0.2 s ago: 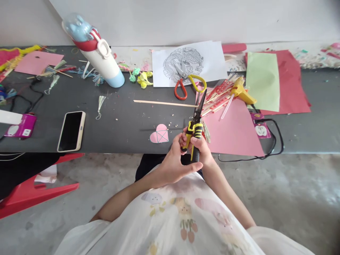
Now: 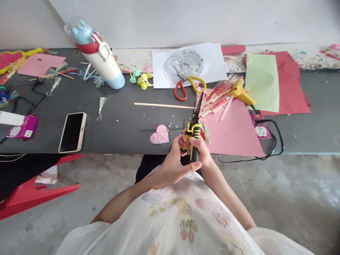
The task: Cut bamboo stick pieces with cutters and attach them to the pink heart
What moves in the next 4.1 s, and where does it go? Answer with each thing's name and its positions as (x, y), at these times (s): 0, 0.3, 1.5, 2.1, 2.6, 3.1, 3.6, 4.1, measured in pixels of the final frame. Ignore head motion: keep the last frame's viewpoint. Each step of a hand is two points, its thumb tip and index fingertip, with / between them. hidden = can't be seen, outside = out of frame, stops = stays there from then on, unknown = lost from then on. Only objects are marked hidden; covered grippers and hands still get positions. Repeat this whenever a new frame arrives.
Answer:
yellow and black cutters: (194, 130) (192, 130) (189, 148) (194, 144) (194, 143) (189, 140) (198, 130) (203, 124)
long bamboo stick: (165, 106) (164, 107) (154, 132) (159, 137) (159, 130) (155, 127) (130, 121) (137, 107)
left hand: (202, 162)/(185, 135) (200, 161)/(184, 136) (174, 130)/(169, 131) (175, 132)/(172, 136) (170, 129)/(171, 131) (163, 127)/(165, 128) (149, 116)/(149, 118) (152, 98)/(152, 98)
right hand: (189, 138)/(185, 132) (188, 138)/(184, 132) (186, 162)/(183, 151) (192, 157)/(186, 151) (190, 154)/(186, 148) (185, 153)/(190, 145) (199, 142)/(205, 136) (202, 134)/(210, 130)

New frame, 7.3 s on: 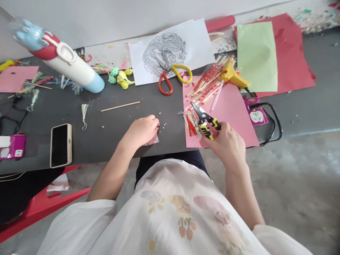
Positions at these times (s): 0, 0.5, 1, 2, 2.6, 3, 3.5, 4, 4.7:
yellow and black cutters: (205, 122) (207, 121) (206, 122) (184, 124) (171, 129) (170, 126) (174, 127) (173, 128) (183, 125)
left hand: (156, 127)/(156, 128) (151, 133)/(151, 135) (150, 136)/(149, 141) (188, 150)/(182, 154) (177, 154)/(171, 156) (172, 153)/(167, 158) (177, 152)/(171, 158) (176, 153)/(171, 158) (138, 118)/(140, 121)
right hand: (205, 136)/(215, 130) (206, 136)/(217, 131) (203, 137)/(214, 131) (187, 128)/(187, 133) (176, 132)/(175, 134) (176, 132)/(175, 131) (177, 130)/(179, 136) (170, 136)/(174, 135) (183, 135)/(184, 135)

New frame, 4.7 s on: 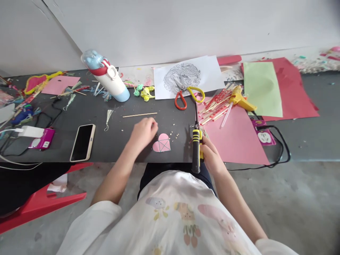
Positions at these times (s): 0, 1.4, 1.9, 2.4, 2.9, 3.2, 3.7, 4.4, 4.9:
yellow and black cutters: (197, 135) (187, 156) (188, 156) (185, 157) (183, 157) (181, 157) (178, 161) (175, 163) (186, 149)
long bamboo stick: (140, 115) (157, 136) (153, 139) (152, 141) (152, 142) (152, 143) (150, 147) (149, 151) (159, 130)
left hand: (156, 125)/(157, 128) (171, 131)/(172, 130) (171, 135)/(173, 135) (169, 138)/(171, 137) (168, 138)/(169, 138) (168, 139)/(168, 138) (165, 143)/(165, 143) (166, 144)/(165, 148) (175, 153)/(169, 147)
right hand: (196, 144)/(197, 145) (192, 173)/(180, 157) (186, 171)/(180, 157) (180, 173)/(181, 155) (179, 172)/(181, 157) (175, 175)/(180, 156) (174, 175)/(180, 163) (172, 176)/(178, 166) (179, 159)/(183, 152)

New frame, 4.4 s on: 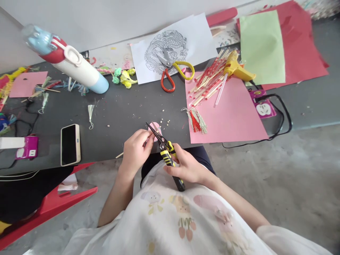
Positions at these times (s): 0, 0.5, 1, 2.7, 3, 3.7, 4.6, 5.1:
yellow and black cutters: (167, 153) (176, 137) (182, 124) (176, 134) (181, 130) (182, 126) (180, 130) (184, 131)
long bamboo stick: (136, 145) (143, 120) (146, 100) (137, 119) (145, 114) (157, 119) stops
left hand: (153, 136)/(154, 140) (163, 143)/(157, 138) unknown
right hand: (164, 168)/(170, 155) (169, 149)/(174, 140) (174, 138)/(177, 129) (170, 148)/(180, 140) (175, 144)/(184, 135) (185, 123)/(185, 130) (185, 134)/(184, 137) unknown

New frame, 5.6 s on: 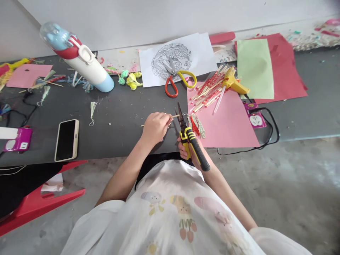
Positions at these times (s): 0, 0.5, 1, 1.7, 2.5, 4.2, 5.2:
yellow and black cutters: (188, 135) (193, 143) (193, 145) (192, 144) (197, 128) (192, 131) (187, 135)
long bamboo stick: (160, 120) (154, 123) (152, 128) (152, 129) (172, 98) (166, 108) (167, 116)
left hand: (172, 119)/(171, 120) (170, 122)/(173, 114) (169, 125)/(173, 120) (165, 126)/(171, 124) (201, 164)/(185, 131) (196, 155)/(185, 164) (189, 144)/(190, 154)
right hand: (191, 130)/(178, 141) (198, 157)/(181, 147) (196, 157)/(181, 147) (193, 153)/(182, 147) (194, 133)/(187, 129) (192, 132)/(185, 135) (189, 134)/(189, 139)

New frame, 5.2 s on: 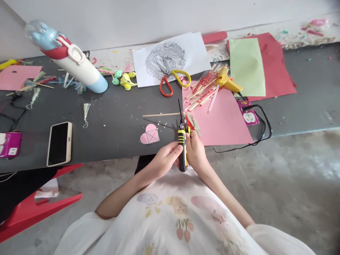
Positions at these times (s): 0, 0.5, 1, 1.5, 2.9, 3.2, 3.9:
yellow and black cutters: (182, 135) (184, 135) (187, 138) (193, 142) (189, 137) (189, 131) (179, 138)
long bamboo stick: (161, 115) (161, 115) (159, 118) (153, 123) (155, 120) (159, 108) (154, 112)
left hand: (184, 143)/(186, 153) (172, 131)/(173, 135) (170, 117)/(172, 116) (168, 122)/(170, 119) (172, 129)/(171, 124) unknown

